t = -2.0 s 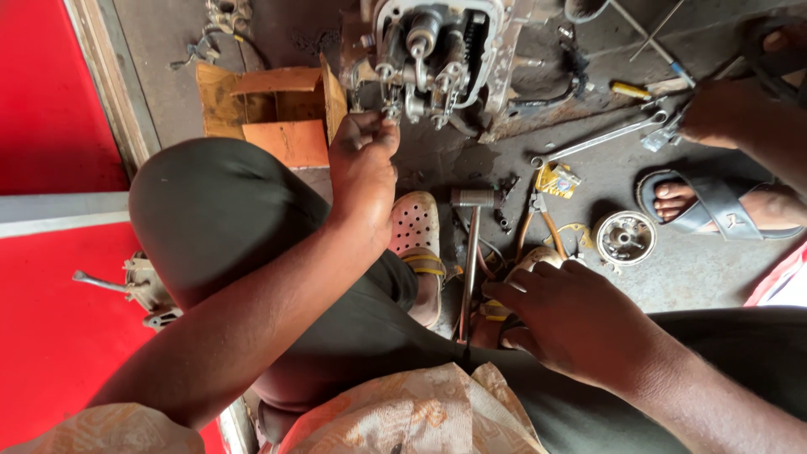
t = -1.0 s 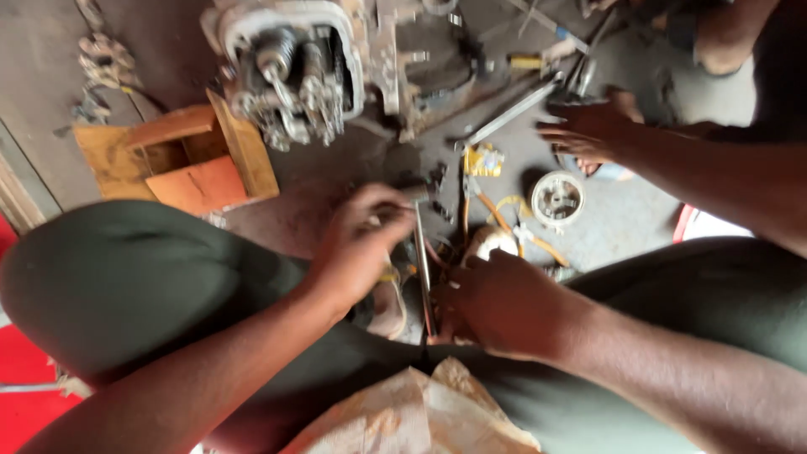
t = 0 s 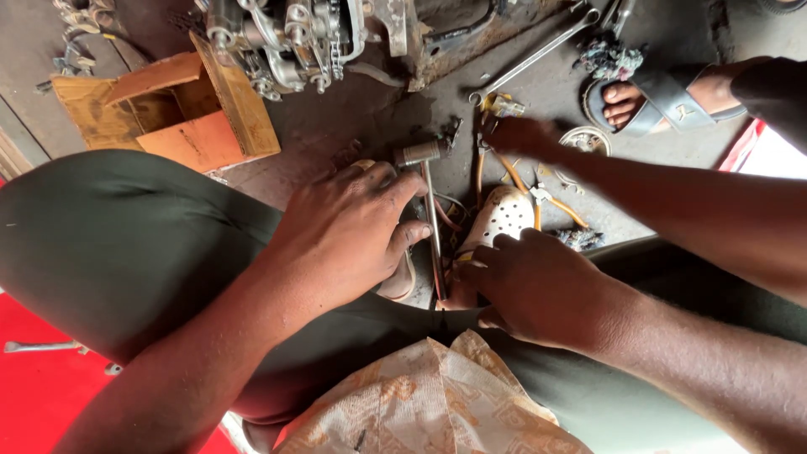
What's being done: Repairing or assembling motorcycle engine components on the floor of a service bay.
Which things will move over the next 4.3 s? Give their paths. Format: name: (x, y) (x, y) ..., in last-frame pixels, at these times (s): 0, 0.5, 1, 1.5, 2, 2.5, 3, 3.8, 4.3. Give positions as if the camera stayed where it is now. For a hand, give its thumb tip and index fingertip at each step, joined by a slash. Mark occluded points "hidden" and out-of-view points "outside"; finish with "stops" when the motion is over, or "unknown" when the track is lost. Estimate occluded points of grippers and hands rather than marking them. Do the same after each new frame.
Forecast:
left hand: (421, 234)/(412, 193) (422, 247)/(421, 205) (424, 263)/(430, 211) (422, 270)/(428, 218) (420, 271)/(425, 220) (422, 272)/(425, 222) (418, 284)/(422, 224) stops
right hand: (484, 328)/(464, 279) (481, 308)/(458, 251) (498, 293)/(467, 233) (498, 296)/(468, 237) (499, 297)/(462, 231) (495, 292)/(461, 234) (500, 285)/(468, 226) (497, 283)/(464, 220) (491, 280)/(457, 218)

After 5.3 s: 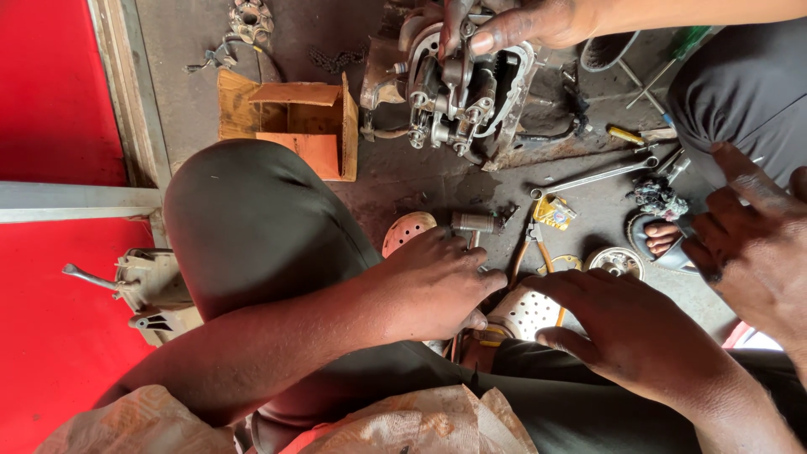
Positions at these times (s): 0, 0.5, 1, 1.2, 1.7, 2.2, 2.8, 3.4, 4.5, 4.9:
left hand: (478, 329)/(491, 281) (477, 330)/(490, 282) (474, 325)/(488, 282) (473, 324)/(490, 281) (476, 326)/(490, 282) (476, 330)/(490, 281) (476, 325)/(491, 283) (472, 320)/(497, 279) (458, 332)/(453, 324) (473, 316)/(472, 293)
right hand: (540, 337)/(520, 280) (537, 336)/(518, 278) (531, 336)/(513, 275) (530, 335)/(513, 275) (531, 335)/(513, 275) (531, 332)/(509, 270) (531, 330)/(513, 271) (525, 325)/(507, 269) (508, 203)/(523, 212) (516, 193)/(521, 199)

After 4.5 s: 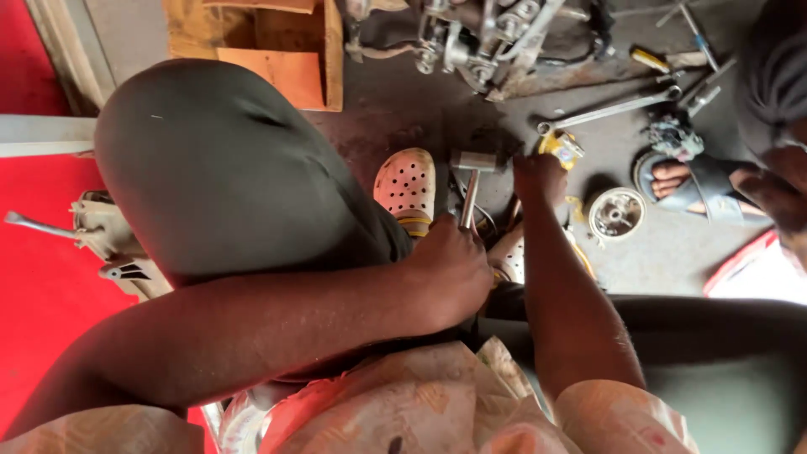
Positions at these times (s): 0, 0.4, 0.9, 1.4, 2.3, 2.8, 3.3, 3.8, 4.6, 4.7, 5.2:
metal rocker arm: hidden hidden (523, 117) (503, 91) (483, 73) (482, 52) (477, 48) (477, 45) (536, 83) stops
left hand: (460, 289)/(454, 280) (477, 273)/(477, 248) (510, 119)/(514, 86) (479, 109)/(490, 114) (467, 92)/(482, 97) (469, 77)/(486, 81) (463, 67)/(469, 96) (460, 64)/(464, 91) (516, 89)/(532, 127) stops
right hand: (514, 150)/(529, 160) (525, 139)/(530, 145) (550, 108)/(509, 111) (540, 99)/(521, 74) (480, 101)/(493, 65) (485, 92)/(501, 83) (476, 95)/(495, 81) (472, 95)/(490, 77) (575, 102)/(562, 71) (569, 105)/(564, 72) (567, 105)/(563, 76)

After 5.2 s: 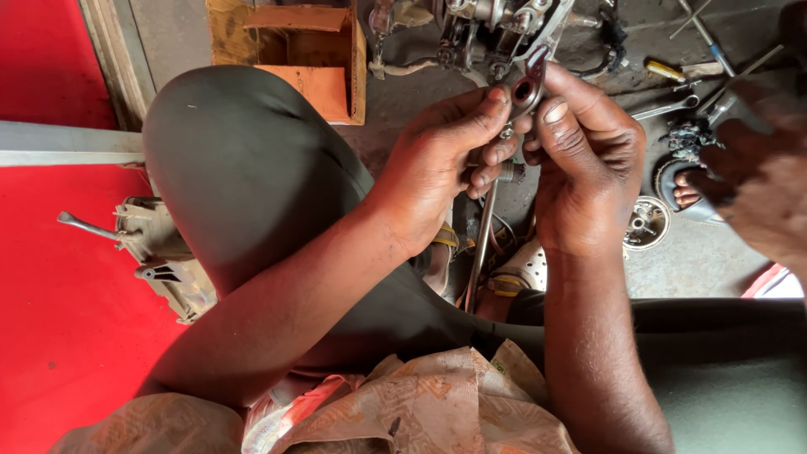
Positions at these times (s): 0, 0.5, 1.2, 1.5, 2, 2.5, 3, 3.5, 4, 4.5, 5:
metal rocker arm: (526, 91) (528, 115) (533, 218) (543, 224) (542, 205) (559, 201) (573, 192) (567, 187) (558, 187) (560, 192) (568, 192)
left hand: (498, 94)/(519, 128) (509, 123)/(517, 150) (536, 235)/(546, 221) (524, 240)/(545, 225) (530, 222)/(538, 216) (537, 214)/(547, 213) (552, 197)/(553, 200) (553, 184)/(555, 197) (546, 186)/(549, 181) (541, 186)/(544, 187) (557, 194)/(547, 204)
right hand: (552, 108)/(547, 82) (534, 138)/(537, 113) (580, 232)/(558, 206) (565, 238)/(550, 209) (560, 229)/(567, 197) (579, 225)/(581, 183) (577, 226)/(589, 186) (561, 227)/(585, 187) (569, 220)/(580, 190) stops

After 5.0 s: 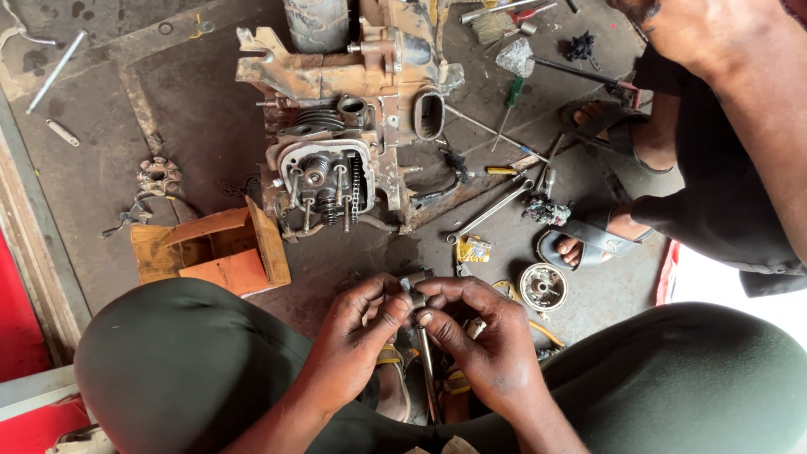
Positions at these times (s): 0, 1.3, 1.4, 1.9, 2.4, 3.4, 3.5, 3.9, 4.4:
metal rocker arm: (414, 296) (407, 277) (406, 276) (435, 298) (430, 299) (403, 289) (399, 289) (403, 297) (403, 286)
left hand: (406, 301)/(408, 309) (399, 293)/(411, 286) (395, 291)/(408, 282) (428, 319)/(426, 301) (430, 322)/(413, 295) (395, 300)/(399, 270) (393, 302)/(398, 273) (409, 308)/(406, 284) (403, 302)/(408, 275)
right hand: (422, 322)/(421, 295) (428, 309)/(428, 273) (429, 311)/(430, 275) (447, 292)/(443, 269) (438, 294)/(434, 273) (427, 308)/(434, 287) (425, 308)/(431, 287) (420, 311)/(423, 291) (425, 301)/(429, 283)

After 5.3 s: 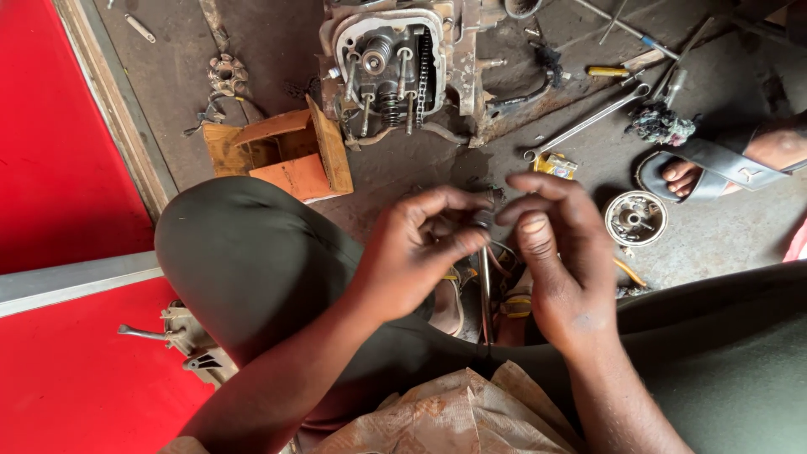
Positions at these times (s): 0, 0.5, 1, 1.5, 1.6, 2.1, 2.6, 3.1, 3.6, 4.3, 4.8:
metal rocker arm: (480, 219) (574, 213) (563, 221) (557, 227) (555, 227) (551, 232) hidden hidden hidden hidden hidden
timing chain: (422, 79) (422, 79) (422, 79) (422, 79) (422, 79) (442, 83) (449, 81) (442, 79) (445, 57) (445, 41) (421, 56)
left hand: (487, 238)/(488, 210) (446, 147)/(430, 143) (424, 122)/(411, 120) (443, 120)/(422, 115) (442, 120)/(422, 114) (446, 121)/(432, 108) (436, 121)/(432, 112) (456, 144)/(435, 112) (439, 157)/(430, 105) (461, 121)/(421, 89) (461, 120)/(430, 89)
right hand: (529, 213)/(516, 195) (609, 176)/(556, 203) (594, 182)/(551, 208) (586, 186)/(544, 210) (584, 185)/(542, 210) (576, 190)/(540, 214) (574, 188)/(540, 211) (510, 133)/(501, 153) (438, 89)/(451, 99) (463, 24)/(480, 33) (443, 43)/(443, 70)

